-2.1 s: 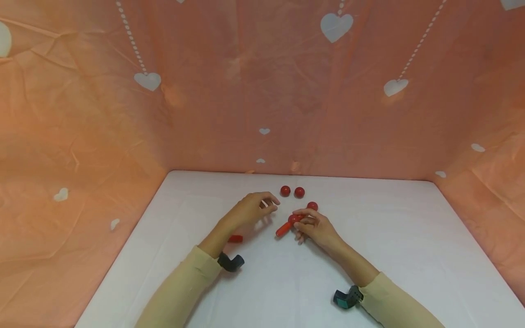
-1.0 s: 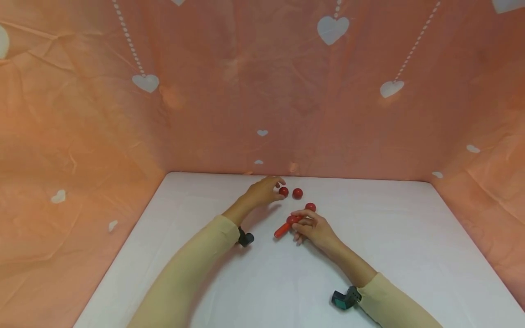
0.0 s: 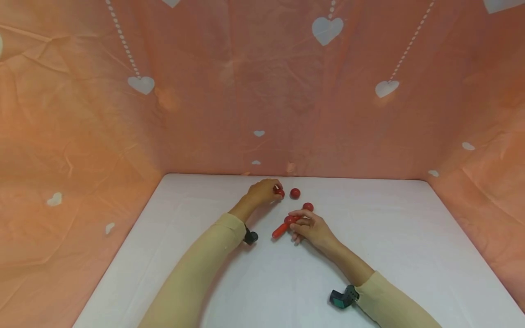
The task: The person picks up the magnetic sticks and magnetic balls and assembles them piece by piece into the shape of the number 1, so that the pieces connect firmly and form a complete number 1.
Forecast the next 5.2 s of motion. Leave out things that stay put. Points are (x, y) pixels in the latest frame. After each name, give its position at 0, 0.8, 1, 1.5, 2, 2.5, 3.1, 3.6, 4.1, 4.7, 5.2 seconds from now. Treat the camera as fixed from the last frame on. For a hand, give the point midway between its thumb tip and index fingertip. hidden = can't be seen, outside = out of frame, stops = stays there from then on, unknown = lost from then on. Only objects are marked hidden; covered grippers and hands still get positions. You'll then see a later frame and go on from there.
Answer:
red magnetic ball: (280, 193) (275, 195) (275, 196) (273, 200) (269, 204) (266, 212) (265, 220) (264, 229) (265, 234) (266, 237) (268, 237)
left hand: (279, 194) (273, 197) (273, 197) (271, 200) (268, 206) (265, 213) (262, 223) (262, 232) (262, 238) (263, 241) (265, 241)

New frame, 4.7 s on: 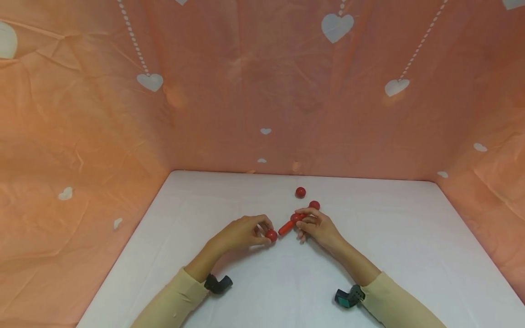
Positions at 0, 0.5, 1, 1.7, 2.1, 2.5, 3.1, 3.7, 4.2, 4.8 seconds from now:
left hand: (269, 239) (271, 239) (271, 239) (269, 237) (260, 227) (252, 224) (240, 231) (235, 238) stops

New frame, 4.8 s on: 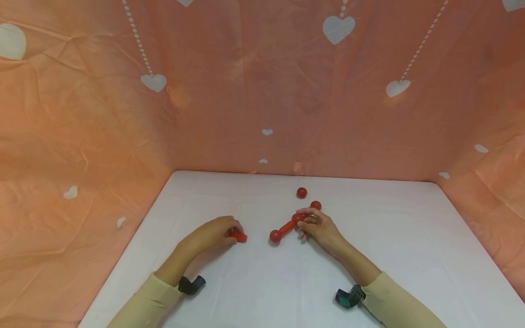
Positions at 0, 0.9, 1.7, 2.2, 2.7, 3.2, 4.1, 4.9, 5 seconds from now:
red magnetic stick: (239, 236) (250, 241) (259, 244) (261, 246) (263, 246) (265, 245) (265, 249) stops
left hand: (235, 239) (247, 246) (256, 250) (258, 251) (260, 251) (261, 249) (261, 248) (271, 227) (272, 223)

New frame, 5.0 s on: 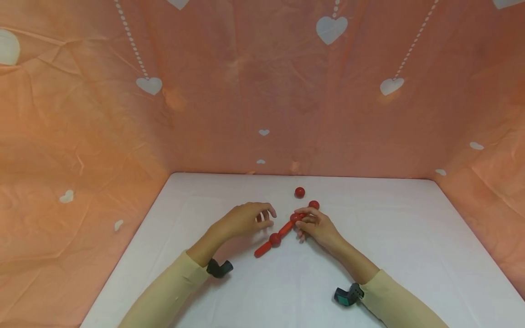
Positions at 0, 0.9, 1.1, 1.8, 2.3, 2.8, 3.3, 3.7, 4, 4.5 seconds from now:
red magnetic ball: (299, 192) (299, 192) (299, 192) (299, 192) (300, 193) (299, 194) (295, 194) (292, 195) (288, 197) (283, 199)
left hand: (270, 223) (280, 199) (286, 196) (293, 191) (299, 193) (298, 195) (293, 196) (291, 197) (288, 198) (282, 200)

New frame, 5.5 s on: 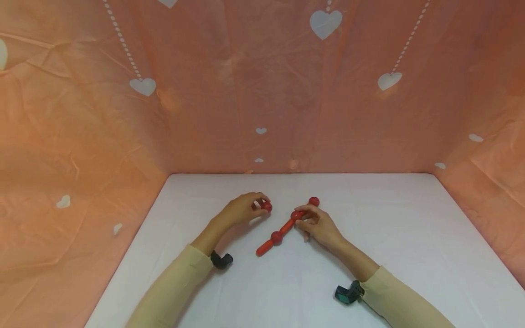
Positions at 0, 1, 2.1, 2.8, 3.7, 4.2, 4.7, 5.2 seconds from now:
red magnetic ball: (267, 207) (251, 223) (243, 240) (242, 249) (244, 252) stops
left hand: (265, 209) (248, 225) (241, 244) (241, 252) stops
right hand: (292, 217) (292, 219) (294, 218) (276, 224) (260, 239) stops

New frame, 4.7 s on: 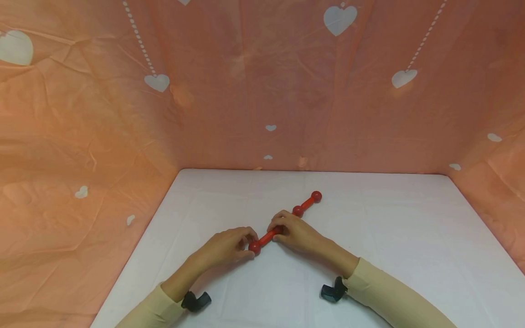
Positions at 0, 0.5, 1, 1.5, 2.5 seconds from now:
red magnetic ball: (277, 231) (277, 229) (279, 231) (283, 233) (293, 231)
red magnetic ball: (255, 247) (255, 247) (257, 251) (263, 257) (285, 259)
red magnetic stick: (266, 239) (266, 239) (268, 241) (273, 245) (290, 245)
left hand: (252, 251) (251, 251) (254, 254) (260, 260) (282, 262)
right hand: (268, 236) (270, 234) (278, 231) (283, 234) (293, 231)

